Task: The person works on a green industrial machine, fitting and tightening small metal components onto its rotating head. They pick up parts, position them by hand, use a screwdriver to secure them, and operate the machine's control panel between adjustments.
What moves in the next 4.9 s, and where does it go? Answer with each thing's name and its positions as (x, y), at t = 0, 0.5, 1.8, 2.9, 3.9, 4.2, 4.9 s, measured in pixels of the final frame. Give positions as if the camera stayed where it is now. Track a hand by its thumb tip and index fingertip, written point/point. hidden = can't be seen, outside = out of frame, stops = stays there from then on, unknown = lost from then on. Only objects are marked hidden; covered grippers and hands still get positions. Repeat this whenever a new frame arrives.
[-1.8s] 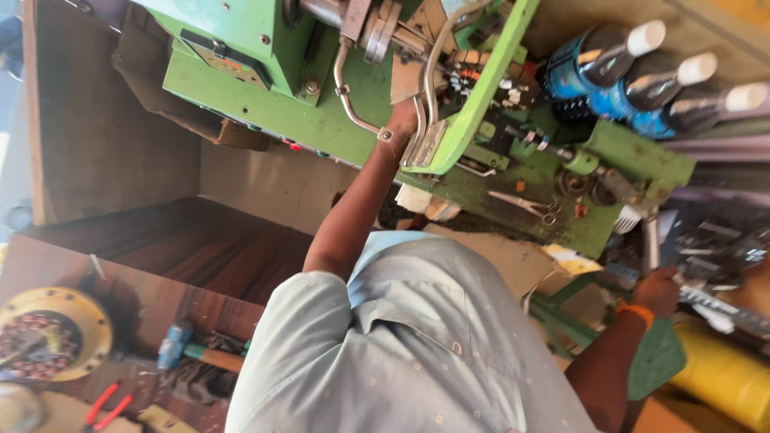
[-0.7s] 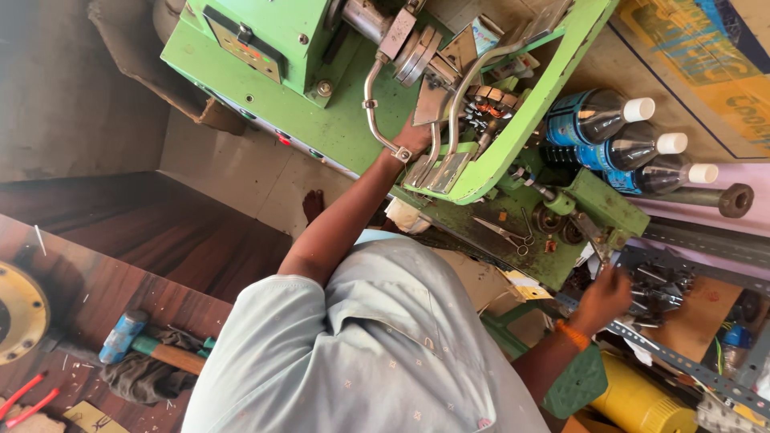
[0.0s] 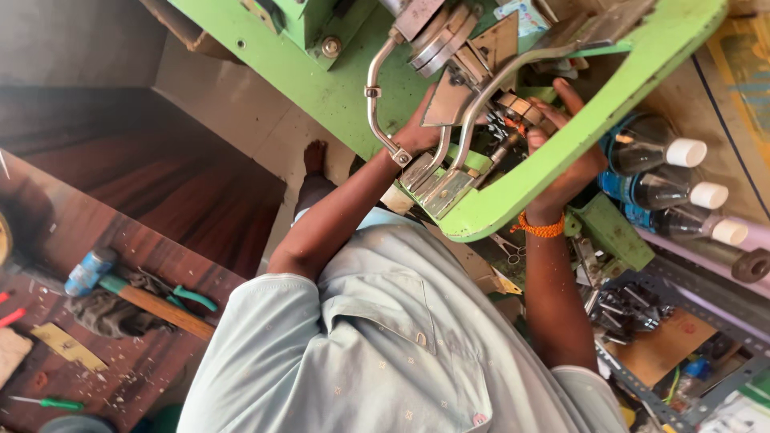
steel ring spanner: hidden hidden hidden hidden (417, 194) (403, 206) (400, 198)
green pivoting frame with wire guides: (602, 120) (602, 120) (602, 120) (602, 120) (480, 154) (469, 154) (502, 169)
left hand: (481, 121)/(479, 105) (483, 99)/(486, 61) (331, 82)/(340, 77) (353, 261)/(361, 264) (400, 93)/(426, 83) (429, 101)/(438, 102) (435, 130)/(436, 129)
right hand: (533, 123)/(540, 96) (531, 108)/(536, 85) (542, 296)/(545, 291) (530, 191)/(536, 167) (401, 230)/(427, 200) (369, 244)/(406, 212) (378, 197)/(380, 191)

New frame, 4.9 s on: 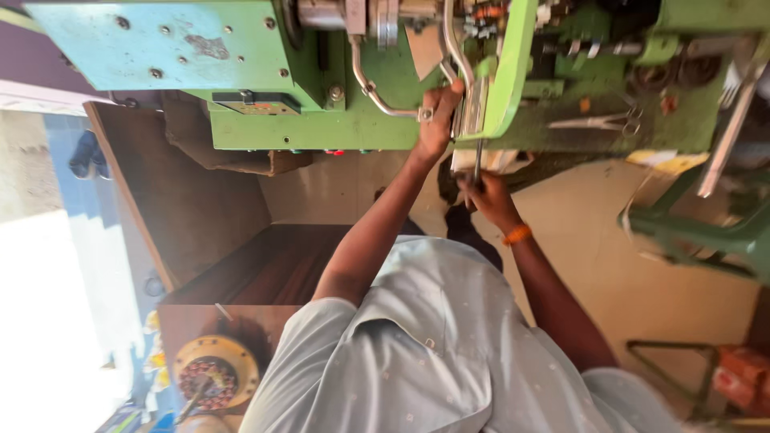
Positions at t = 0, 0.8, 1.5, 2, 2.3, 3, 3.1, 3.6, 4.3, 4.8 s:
steel ring spanner: (478, 162) (616, 128) (563, 147) (456, 146) (439, 150) (493, 165) (485, 155) (461, 140) (459, 144) (450, 151)
green pivoting frame with wire guides: (517, 54) outside (499, 29) (460, 84) (459, 84) (458, 79) (463, 77) (466, 74) (467, 78) (466, 96)
left hand: (459, 84)/(460, 83) (459, 75)/(463, 70) (448, 65)/(451, 56) (423, 84)/(435, 84) (409, 88)/(418, 82) (418, 71)/(435, 65) (424, 67)/(444, 61) (424, 69)/(444, 69) (426, 73)/(449, 80) (434, 80)/(446, 87)
right hand: (459, 175)/(458, 170) (594, 171)/(586, 164) (572, 156)/(545, 142) (459, 149)/(441, 158) (439, 146)/(419, 156) (491, 161)/(479, 174) (488, 153)/(475, 169) (461, 138)/(441, 146) (462, 144)/(440, 150) (449, 145)/(428, 154)

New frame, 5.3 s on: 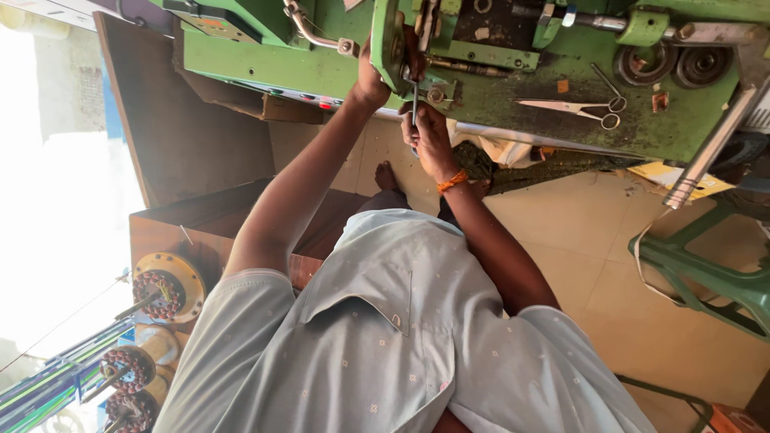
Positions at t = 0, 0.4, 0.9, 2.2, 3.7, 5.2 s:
steel ring spanner: (415, 111) (425, 136) (495, 94) (489, 82) hidden hidden
green pivoting frame with wire guides: (384, 36) (424, 34) outside stops
left hand: (394, 16)/(413, 33) (423, 39)/(417, 10) (381, 117)/(380, 98) (381, 116)/(386, 111) (385, 62)/(398, 60) outside
right hand: (419, 103)/(399, 113) (438, 131)/(426, 134) (512, 101)/(516, 86) (566, 39)/(554, 43) outside outside

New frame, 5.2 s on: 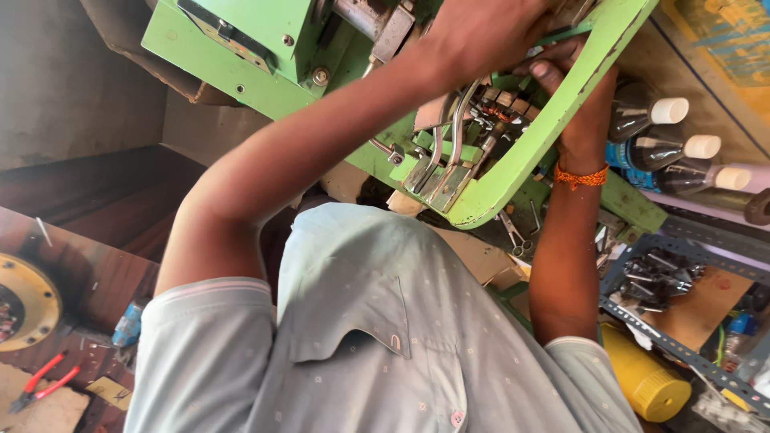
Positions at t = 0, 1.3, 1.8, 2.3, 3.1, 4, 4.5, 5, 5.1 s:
left hand: (545, 28)/(537, 19) (492, 130)/(493, 111) (479, 120)/(480, 95) (481, 103)/(479, 86) (549, 52)/(542, 38) (532, 35)/(547, 22) unknown
right hand: (534, 67)/(544, 59) (533, 64)/(545, 62) (551, 61)/(557, 59) (537, 66)/(546, 47) (581, 54)/outside (532, 61)/(526, 54) (539, 60)/(530, 60) (561, 74)/(559, 57) (565, 73)/(565, 64)

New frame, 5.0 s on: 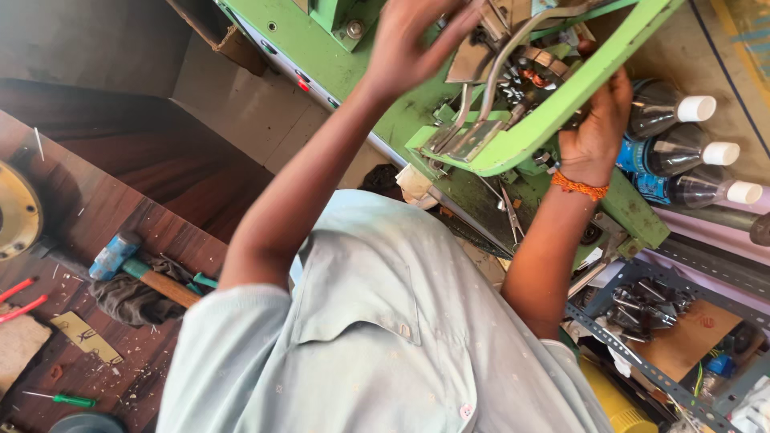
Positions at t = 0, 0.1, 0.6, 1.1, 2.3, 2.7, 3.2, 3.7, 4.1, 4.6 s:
green pivoting frame with wire guides: (584, 87) (585, 87) (586, 79) (592, 81) (558, 89) (562, 87) (563, 89) (567, 83) (570, 78) (574, 68)
left hand: (467, 32)/(450, 28) (438, 74)/(423, 83) (459, 117)/(460, 108) (417, 152)/(456, 124) (297, 5)/outside (293, 27)/outside (297, 12)/outside (288, 27)/outside (284, 22)/outside (304, 15)/outside
right hand: (590, 68)/(590, 52) (594, 69)/(595, 61) (603, 66)/(604, 47) (618, 73)/(617, 56) (594, 46)/(587, 53) (599, 45)/(590, 54) (599, 52)/(589, 52) (600, 51)/(590, 54) (596, 49)/(585, 55) (591, 50)/(583, 57)

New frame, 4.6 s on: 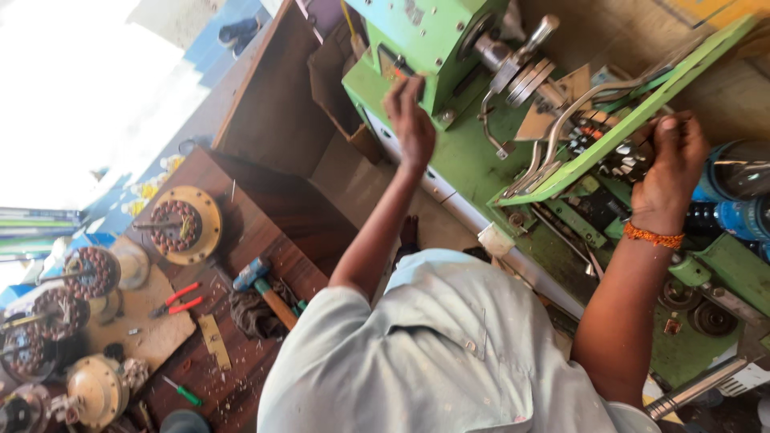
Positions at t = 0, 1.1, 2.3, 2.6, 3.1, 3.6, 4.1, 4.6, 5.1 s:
green pivoting frame with wire guides: (632, 123) (606, 109) (584, 123) (588, 123) (643, 139) (651, 133) (582, 135) (567, 131) (563, 132)
left hand: (414, 107)/(418, 69) (519, 125)/(525, 104) (516, 163)/(542, 150) (504, 169)/(514, 151) (386, 193)/(404, 195) (411, 164)/(411, 163) (414, 170)/(414, 163) (433, 237)/(434, 230) (429, 236)/(430, 230)
right hand: (673, 122)/(668, 130) (678, 91)/(661, 90) (641, 93)/(641, 72) (659, 94)/(672, 66) (702, 111)/(693, 105) (698, 114)/(694, 108) (651, 120)/(640, 121) stops

